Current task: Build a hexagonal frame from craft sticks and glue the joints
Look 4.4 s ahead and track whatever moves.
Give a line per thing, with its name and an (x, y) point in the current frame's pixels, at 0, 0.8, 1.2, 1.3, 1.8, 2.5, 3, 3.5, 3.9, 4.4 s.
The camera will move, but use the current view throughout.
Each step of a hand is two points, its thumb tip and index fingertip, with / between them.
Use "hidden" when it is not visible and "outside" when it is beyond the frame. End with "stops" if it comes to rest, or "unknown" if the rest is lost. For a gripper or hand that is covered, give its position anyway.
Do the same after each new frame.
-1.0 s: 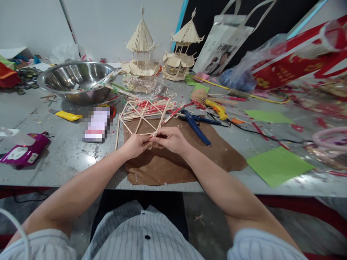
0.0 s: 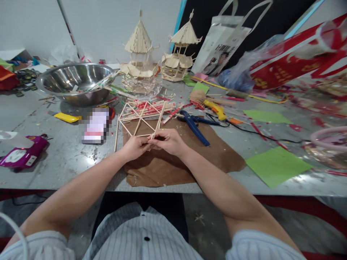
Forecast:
blue pipe cutter: (192, 124) (192, 124) (194, 119) (194, 119) (185, 99) (179, 109) (186, 109) (177, 111) (176, 112) (159, 121)
pair of wooden sticks: (159, 123) (158, 124) (152, 118) (151, 116) (142, 111) (148, 117) (140, 114) (153, 122) (153, 119) (144, 108)
left hand: (153, 145)/(151, 150) (153, 144)/(151, 150) (150, 139)/(148, 144) (149, 137)/(147, 142) (147, 132)/(146, 140) (150, 136)/(149, 141) (147, 134)/(147, 137) (148, 141)/(147, 146) (147, 141)/(145, 145) (137, 130)/(135, 134)
right hand: (149, 141)/(148, 142) (180, 115)/(182, 115) (190, 127)/(195, 125) (191, 124)/(196, 124) (177, 117)/(180, 116) (168, 129)/(164, 123) (171, 122)/(171, 118) (169, 124)/(170, 116) (170, 124)/(170, 111) (165, 132)/(163, 115)

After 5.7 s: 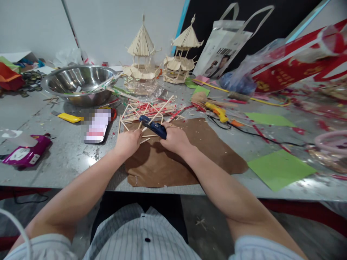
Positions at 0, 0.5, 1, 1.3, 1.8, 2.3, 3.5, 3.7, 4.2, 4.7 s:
blue pipe cutter: (156, 128) (157, 128) (158, 131) (162, 142) (161, 144) (161, 144) (184, 120) (191, 124) stops
pair of wooden sticks: (156, 115) (155, 114) (143, 128) (145, 134) (145, 134) (145, 134) (138, 130) (138, 131) (138, 131) (140, 128)
left hand: (141, 134)/(138, 136) (143, 133)/(140, 137) (143, 133)/(140, 137) (144, 137)/(141, 140) (144, 138)/(139, 141) (144, 138)/(139, 141) (142, 129)/(142, 131) (142, 129)/(143, 130) (143, 129)/(143, 130) (144, 131)/(142, 136)
right hand: (161, 138)/(159, 127) (160, 137)/(162, 131) (154, 137)/(162, 142) (154, 129)/(163, 147) (152, 129)/(163, 147) (152, 129)/(163, 147) (180, 124)/(186, 118) (164, 128)/(161, 127) (158, 131)/(155, 129) (150, 148)/(150, 148)

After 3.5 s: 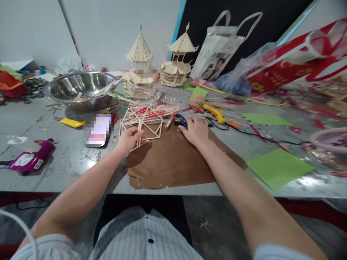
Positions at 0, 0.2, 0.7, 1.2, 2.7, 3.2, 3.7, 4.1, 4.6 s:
blue pipe cutter: (183, 123) (190, 127) stops
pair of wooden sticks: hidden hidden (172, 120) (172, 120) (174, 118) (172, 119) (153, 130) (161, 121) (166, 127)
red and clear chopstick wrapper: hidden hidden (172, 120) (172, 120) (174, 118) (172, 119) (153, 130) (160, 123) (160, 131)
left hand: (143, 131)/(143, 134) (143, 131)/(143, 133) (144, 132)/(144, 133) (145, 133)/(143, 139) (141, 135)/(139, 138) (142, 133)/(140, 140) (149, 136)/(149, 145) stops
right hand: (179, 126)/(185, 120) (164, 130)/(161, 129) (158, 133)/(155, 131) (151, 151)/(151, 150) (166, 130)/(167, 128) (169, 125)/(165, 124) (147, 152)/(144, 152) (164, 126)/(163, 129) (170, 118)/(161, 128)

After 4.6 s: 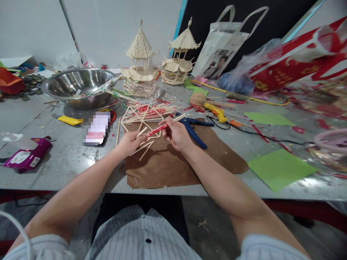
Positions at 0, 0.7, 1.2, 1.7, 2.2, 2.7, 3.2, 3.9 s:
pair of wooden sticks: (141, 133) (143, 132) (133, 127) (124, 121) (120, 120) (142, 132) hidden hidden
pair of wooden sticks: (164, 126) (166, 125) (165, 122) (184, 113) (184, 131) (165, 159) (156, 134) (149, 119)
red and clear chopstick wrapper: (159, 129) (154, 134) (151, 131) (135, 121) (131, 119) (153, 132) (168, 123) (235, 122)
left hand: (147, 136)/(146, 142) (148, 135)/(147, 143) (145, 133)/(145, 140) (133, 123)/(134, 129) (129, 120)/(129, 124) (149, 137)/(151, 140) (153, 145)/(150, 149) (146, 134)/(142, 140)
right hand: (169, 116)/(160, 126) (158, 125)/(150, 131) (179, 111)/(176, 116) (211, 111)/(205, 111) (198, 106)/(194, 113) (161, 124)/(159, 131) (173, 114)/(169, 119) (203, 104)/(219, 94)

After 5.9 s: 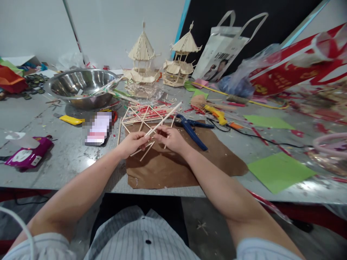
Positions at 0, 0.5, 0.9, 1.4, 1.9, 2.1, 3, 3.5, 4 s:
pair of wooden sticks: (163, 121) (170, 126) (166, 126) (164, 125) (160, 124) stops
left hand: (150, 137)/(150, 142) (153, 147)/(149, 151) (147, 149)/(148, 142) (144, 144)/(147, 141) (151, 146)/(150, 148) stops
right hand: (155, 136)/(151, 129) (154, 138)/(154, 139) (158, 135)/(157, 139) (154, 136)/(154, 138) (149, 141)/(148, 142) stops

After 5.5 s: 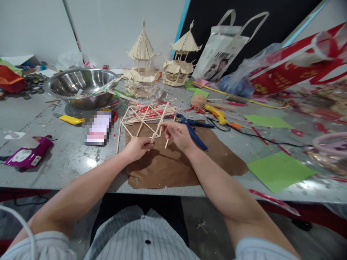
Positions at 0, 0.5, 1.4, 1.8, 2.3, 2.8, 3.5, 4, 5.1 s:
blue pipe cutter: (189, 127) (189, 126) (183, 107) (184, 110) (161, 121) (154, 128) (154, 129) (154, 129) (155, 131)
pair of wooden sticks: (160, 123) (147, 119) (142, 115) (146, 119) (146, 110) (154, 113) (155, 115) (155, 116) (152, 119)
left hand: (153, 145)/(153, 147) (149, 139)/(150, 142) (149, 137)/(148, 139) (151, 141)/(150, 143) (138, 133)/(137, 138) (138, 134)/(138, 137) (139, 134)/(137, 136) (139, 136)/(138, 138) (141, 138)/(140, 142)
right hand: (166, 125)/(158, 126) (186, 133)/(192, 130) (177, 123)/(176, 119) (175, 131)/(164, 126) (165, 133)/(166, 117) (160, 139)/(159, 123) (160, 140)/(159, 124) (163, 140)/(159, 126) (157, 138)/(162, 138)

